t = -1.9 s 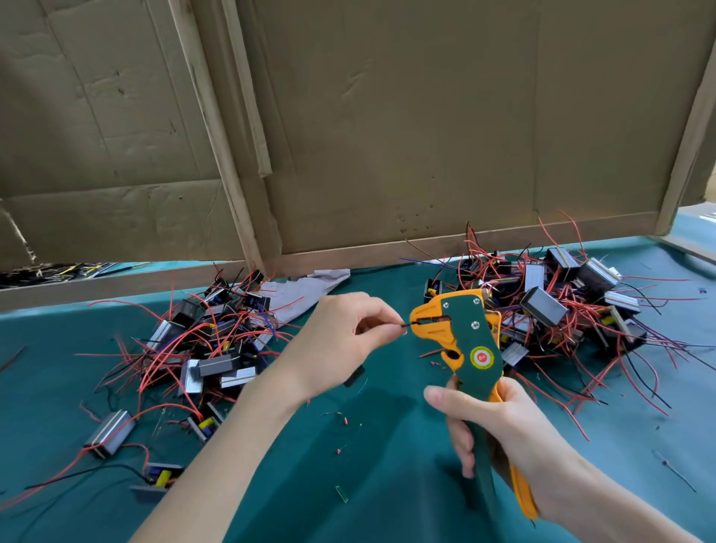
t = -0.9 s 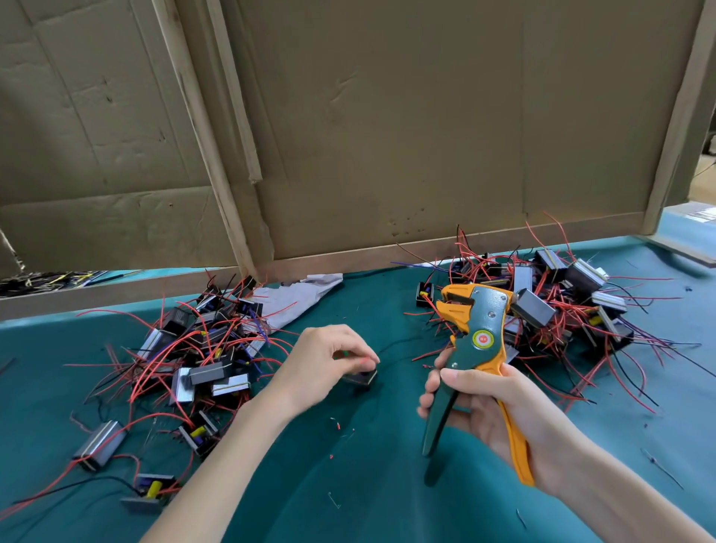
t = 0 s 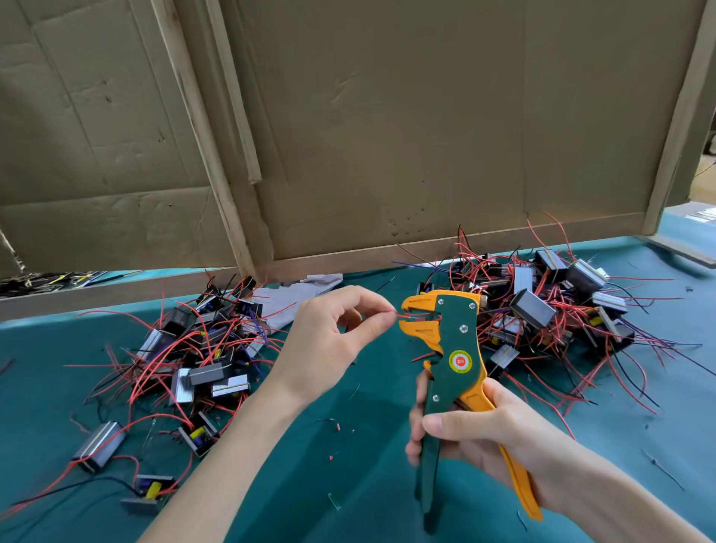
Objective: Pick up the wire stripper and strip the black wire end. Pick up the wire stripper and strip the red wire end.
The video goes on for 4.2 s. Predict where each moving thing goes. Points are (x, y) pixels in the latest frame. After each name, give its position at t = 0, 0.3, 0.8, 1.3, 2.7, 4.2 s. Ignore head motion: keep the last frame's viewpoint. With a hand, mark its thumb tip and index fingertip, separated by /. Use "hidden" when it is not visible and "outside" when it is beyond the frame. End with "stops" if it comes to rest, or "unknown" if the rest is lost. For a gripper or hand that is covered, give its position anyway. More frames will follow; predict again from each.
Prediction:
small metal module with red and black wires: (207, 373) (207, 373) (207, 373) (207, 373) hidden (358, 353)
left hand: (392, 316)/(396, 317) (395, 319)/(397, 318) (393, 323)/(395, 329) (390, 330)/(394, 334) (236, 351)/(225, 327) (361, 367)/(362, 347)
right hand: (418, 437)/(411, 403) (421, 435)/(413, 402) (418, 436)/(412, 407) (404, 419)/(436, 431) (416, 414)/(410, 400) (420, 401)/(416, 391)

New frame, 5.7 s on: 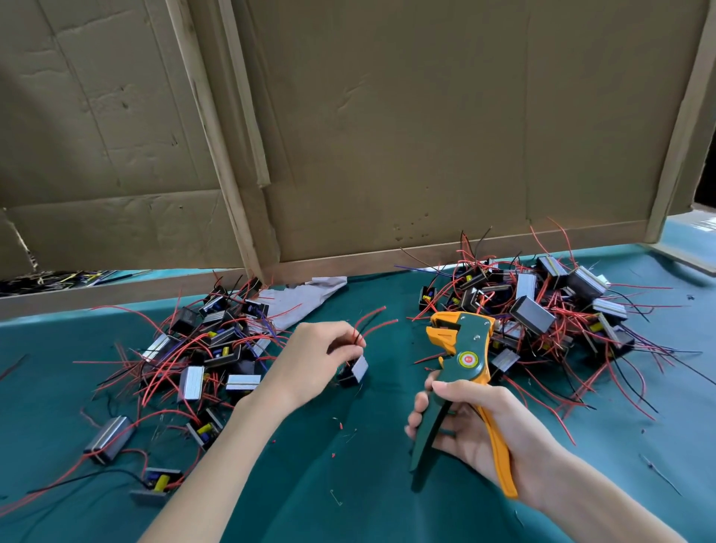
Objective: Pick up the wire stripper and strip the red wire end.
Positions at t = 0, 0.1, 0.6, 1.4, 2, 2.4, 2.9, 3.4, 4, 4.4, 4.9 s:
green and orange wire stripper: (465, 360) (467, 360) (466, 356) (472, 352) (473, 350) (481, 345) (470, 350) (472, 359) (474, 369) (472, 368) (486, 349)
small metal module with red and black wires: (355, 371) (354, 363) (413, 393) (407, 387) (407, 381) (411, 363) (367, 381) (350, 371) (350, 375) (362, 400) (358, 411)
left hand: (360, 350)/(364, 351) (356, 338)/(364, 331) (402, 359)/(407, 319) (405, 354)/(414, 341) (405, 344)/(416, 338) (389, 324)/(403, 321) (383, 310)/(402, 296) (399, 305)/(403, 313) (403, 315)/(407, 325) (400, 326)/(398, 339) (376, 325)/(402, 330)
right hand: (426, 398)/(420, 392) (426, 397)/(420, 391) (430, 407)/(406, 385) (433, 393)/(411, 374) (436, 394)/(408, 374) (432, 401)/(410, 355) (428, 407)/(410, 377) (429, 421)/(418, 394) (419, 428)/(433, 423) (410, 416)/(429, 417) (433, 401)/(427, 378)

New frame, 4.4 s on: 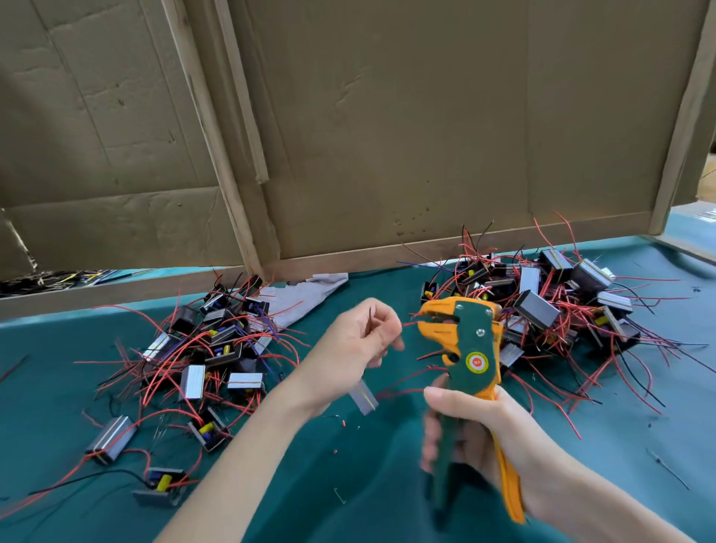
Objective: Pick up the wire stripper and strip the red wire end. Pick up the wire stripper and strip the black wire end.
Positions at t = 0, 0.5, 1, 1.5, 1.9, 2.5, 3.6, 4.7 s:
green and orange wire stripper: (474, 363) (489, 342) (474, 356) (470, 363) (468, 371) (456, 367) (452, 366) (481, 346)
small metal module with red and black wires: (362, 396) (359, 407) (337, 364) (337, 370) (336, 376) (352, 360) (505, 257) (505, 257)
left hand: (400, 321)/(399, 334) (376, 320)/(403, 325) (390, 303)/(386, 299) (398, 322)/(411, 310) (395, 329)/(406, 326) (374, 306)/(378, 310) (259, 342)/(262, 328) (336, 369)/(367, 381)
right hand: (412, 412)/(431, 412) (435, 396)/(429, 373) (423, 411)/(417, 393) (422, 421)/(417, 403) (421, 430)/(424, 416) (411, 424)/(406, 418) (433, 409)/(410, 401) (450, 376)/(434, 368)

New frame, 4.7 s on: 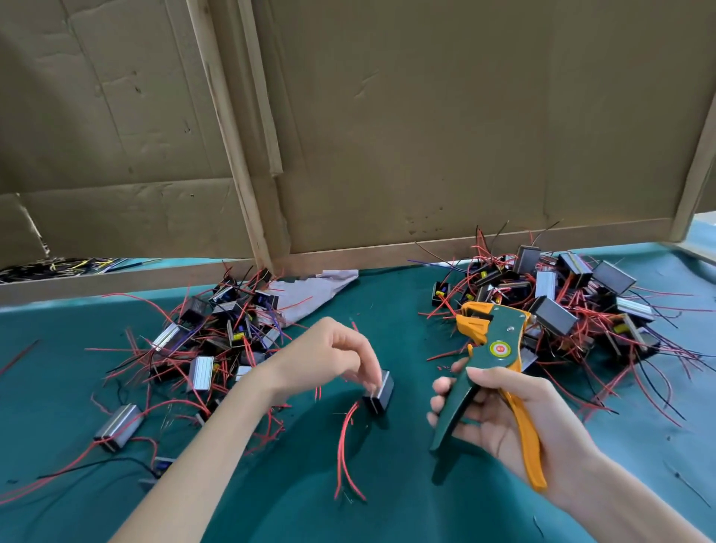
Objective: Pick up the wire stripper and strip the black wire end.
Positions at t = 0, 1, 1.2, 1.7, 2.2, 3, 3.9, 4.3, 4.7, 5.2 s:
green and orange wire stripper: (497, 349) (493, 353) (490, 353) (473, 364) (473, 377) (482, 365) (480, 361) (474, 376) (473, 378) (477, 388)
small metal module with red and black wires: (379, 393) (368, 413) (368, 394) (344, 368) hidden hidden (343, 400) (341, 394) (339, 387) (336, 376)
left hand: (346, 366)/(377, 380) (395, 369)/(389, 364) (383, 344)/(395, 351) (394, 319)/(406, 329) (400, 328)/(410, 344) (382, 350)/(378, 344) (387, 377)/(390, 378) (404, 326)/(414, 326) (402, 335)/(405, 339) (401, 343)/(403, 345)
right hand: (464, 378)/(447, 369) (459, 386)/(441, 376) (460, 394)/(438, 379) (438, 430)/(426, 405) (442, 449)/(432, 412) (432, 419)/(430, 408) (439, 416)/(417, 396) (438, 444)/(432, 422) (431, 452)/(431, 429) (422, 438)/(445, 449)

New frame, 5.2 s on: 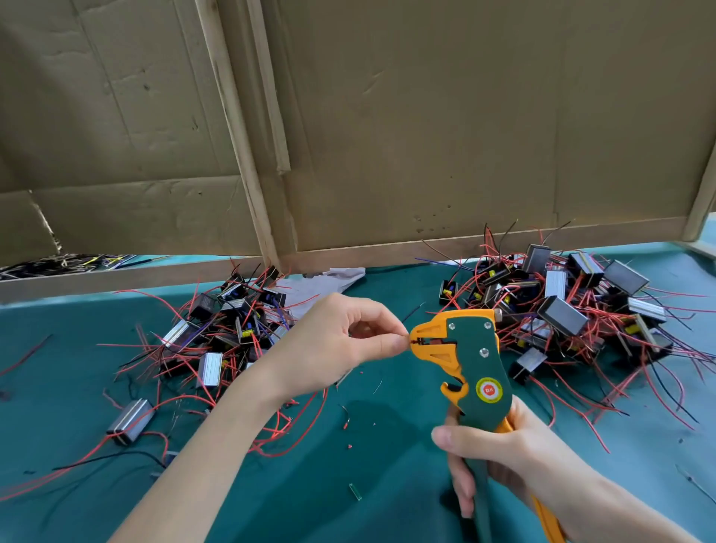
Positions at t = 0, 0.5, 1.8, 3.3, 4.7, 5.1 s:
green and orange wire stripper: (486, 390) (488, 364) (449, 330) (503, 327) (482, 347) (487, 357)
small metal module with red and black wires: (342, 376) (398, 273) hidden hidden hidden hidden
small metal module with red and black wires: hidden hidden (293, 339) (411, 399) (363, 349) (357, 351)
left hand: (408, 344)/(410, 345) (415, 225)/(420, 228) (301, 326)/(303, 319) (373, 364)/(366, 381) (417, 302)/(416, 307) (413, 313)/(410, 316)
right hand: (429, 440)/(452, 450) (440, 423)/(435, 407) (410, 379)/(409, 366) (462, 356)/(451, 347) (440, 400)/(433, 388) (438, 403)/(456, 414)

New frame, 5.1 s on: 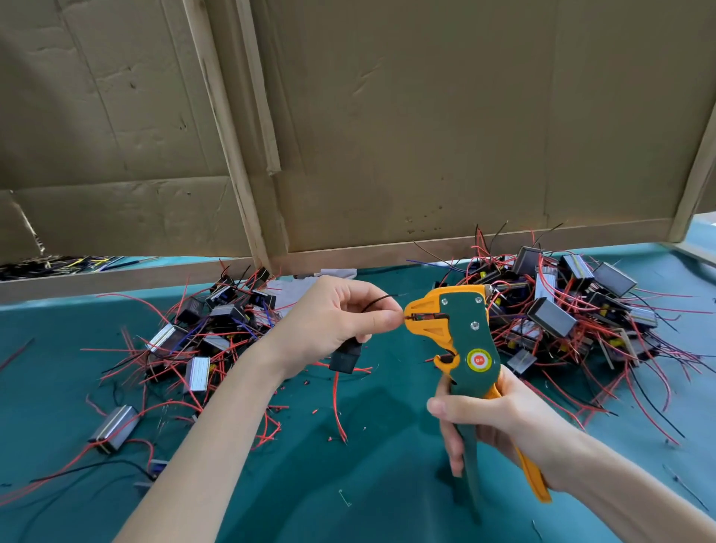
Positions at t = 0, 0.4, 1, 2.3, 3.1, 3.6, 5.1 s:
green and orange wire stripper: (477, 360) (478, 344) (467, 348) (462, 357) (459, 357) (474, 348) (468, 345)
small metal module with red and black wires: (346, 356) (359, 365) (360, 360) (365, 313) hidden hidden hidden
small metal module with red and black wires: hidden (279, 359) hidden hidden (282, 367) (357, 374) (385, 341)
left hand: (403, 317)/(400, 320) (391, 311)/(407, 326) (401, 304)/(403, 305) (380, 269)/(386, 277) (284, 343)/(310, 343) (347, 372)/(365, 372) (396, 311)/(408, 313)
right hand: (427, 408)/(445, 419) (427, 390)/(427, 388) (424, 399)/(421, 394) (417, 400)/(410, 399) (425, 399)/(411, 395) (435, 384)/(423, 380) (431, 390)/(418, 384)

